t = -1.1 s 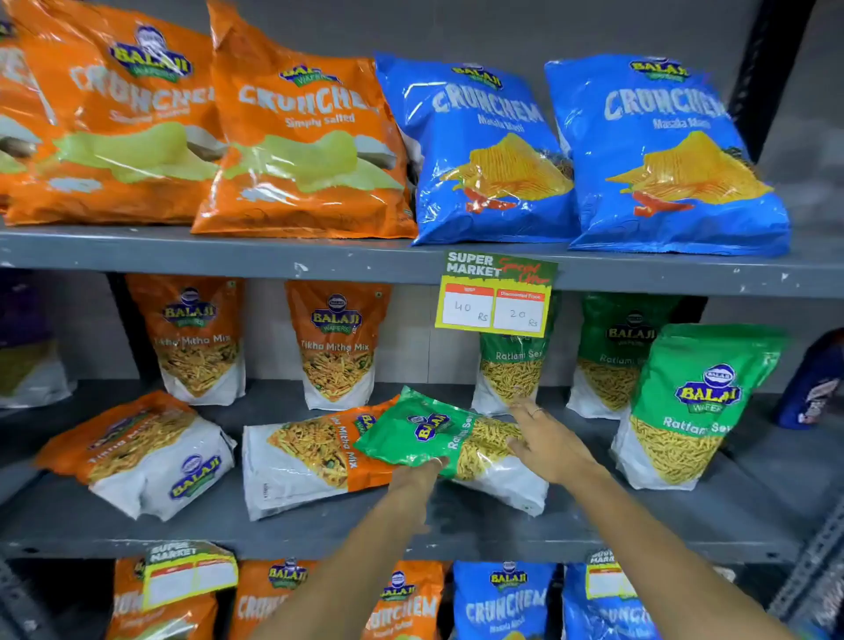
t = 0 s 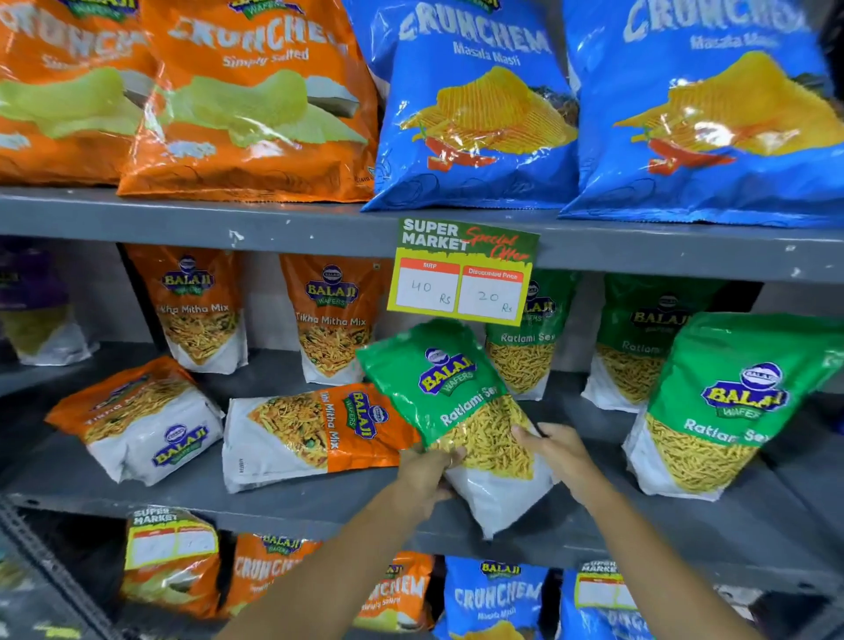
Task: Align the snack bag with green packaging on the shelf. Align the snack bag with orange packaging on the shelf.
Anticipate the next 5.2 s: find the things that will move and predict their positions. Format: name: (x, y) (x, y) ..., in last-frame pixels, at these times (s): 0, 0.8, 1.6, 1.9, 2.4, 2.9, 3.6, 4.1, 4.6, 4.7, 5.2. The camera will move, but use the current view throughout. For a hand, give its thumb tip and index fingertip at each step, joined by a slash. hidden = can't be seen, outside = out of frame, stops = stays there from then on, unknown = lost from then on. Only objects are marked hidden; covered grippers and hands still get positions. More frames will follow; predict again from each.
green Ratlami Sev snack bag: (462, 420) (534, 395) (546, 393) stops
orange Tikha Mitha Mix snack bag: (320, 434) (320, 434) (320, 434) (337, 433) (329, 438) (334, 437) (335, 385) (318, 379) (311, 371) stops
left hand: (459, 462)/(448, 443) (489, 439)/(492, 407) (359, 382)/(376, 372) (296, 377)/(296, 379) (290, 427)/(273, 422) (289, 477)/(293, 469) (303, 437)/(299, 402) (299, 434)/(283, 400) (181, 452)/(177, 420) (156, 450)/(149, 420) (127, 439)/(127, 448)
right hand: (508, 433)/(524, 452) (550, 451)/(559, 459) (493, 437)/(495, 427) (371, 454)/(375, 460) (315, 455)/(333, 471) (331, 465)/(350, 466) (349, 424)/(363, 408) (344, 419)/(363, 401) (289, 409)/(294, 395) (265, 409)/(266, 394) (189, 396)/(208, 389)

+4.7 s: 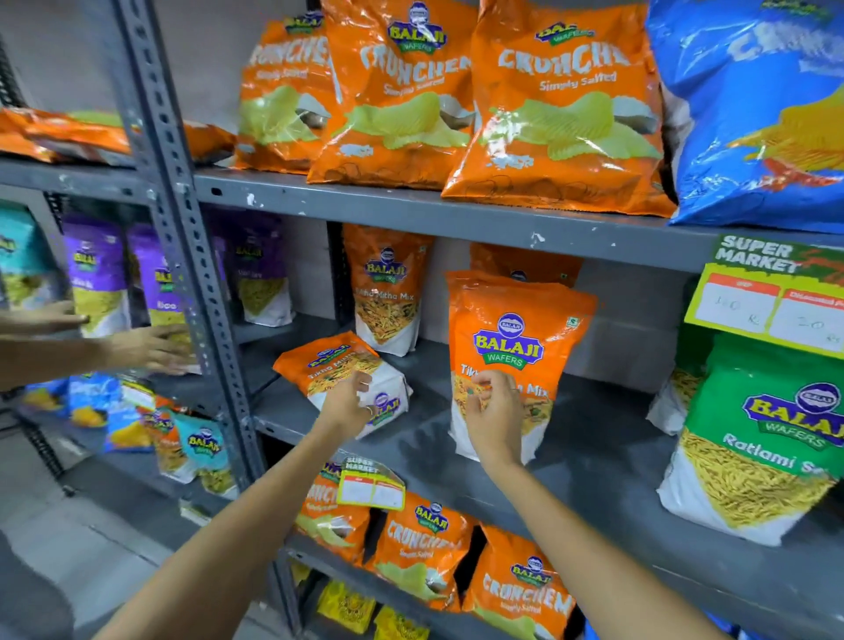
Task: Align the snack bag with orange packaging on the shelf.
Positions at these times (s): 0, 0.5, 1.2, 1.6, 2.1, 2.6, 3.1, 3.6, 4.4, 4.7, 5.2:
orange Tikha Mitha Mix snack bag: (509, 368) (509, 368) (509, 368) (509, 368) (509, 368) (509, 368) (509, 368) (509, 368) (507, 370) (489, 359) (486, 359)
orange Tikha Mitha Mix snack bag: (340, 377) (344, 381) (342, 372) (358, 352) (370, 340) (364, 340) (353, 329) (338, 324) stops
left hand: (373, 410)/(365, 384) (344, 396)/(337, 404) (354, 405)/(347, 400) (354, 415)/(324, 384) (328, 388)/(323, 359) (324, 409)/(326, 381) (316, 396)/(318, 374) (326, 401)/(313, 402) (475, 437)/(473, 419) (458, 423)/(458, 403) (460, 424)/(455, 403)
right hand: (474, 394)/(476, 381) (393, 370)/(403, 366) (365, 378)/(393, 392) (383, 411)/(395, 400) (361, 411)/(388, 387) (364, 422)/(375, 390) (356, 407)/(373, 384) (414, 394)/(419, 386) (505, 443)/(524, 429) (491, 446)/(516, 420) (491, 442)/(517, 417)

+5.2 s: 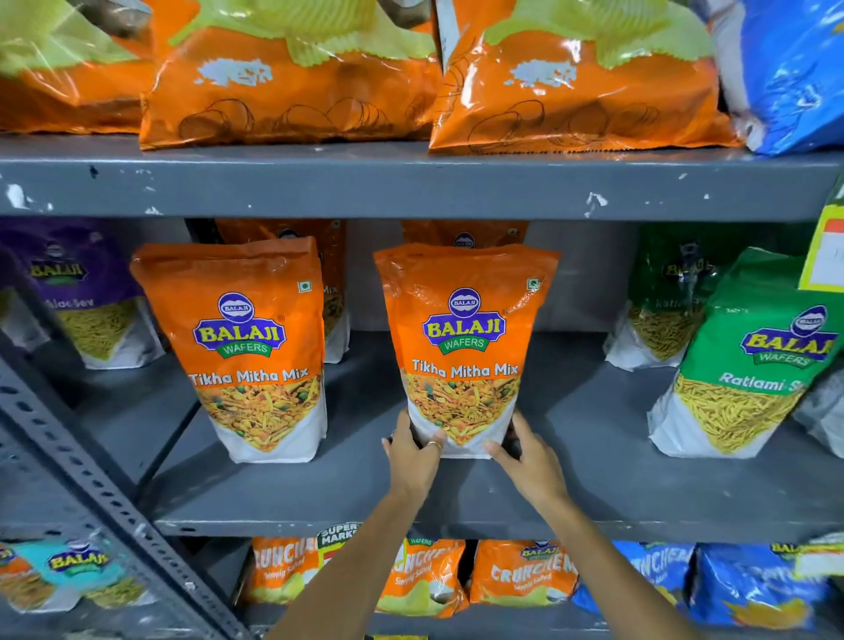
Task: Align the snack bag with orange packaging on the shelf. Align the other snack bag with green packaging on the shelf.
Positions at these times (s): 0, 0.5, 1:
left hand: (445, 433)/(429, 409) (499, 443)/(480, 434) (671, 453)/(629, 410)
right hand: (485, 444)/(501, 404) (648, 442)/(658, 430) (728, 444)/(771, 419)

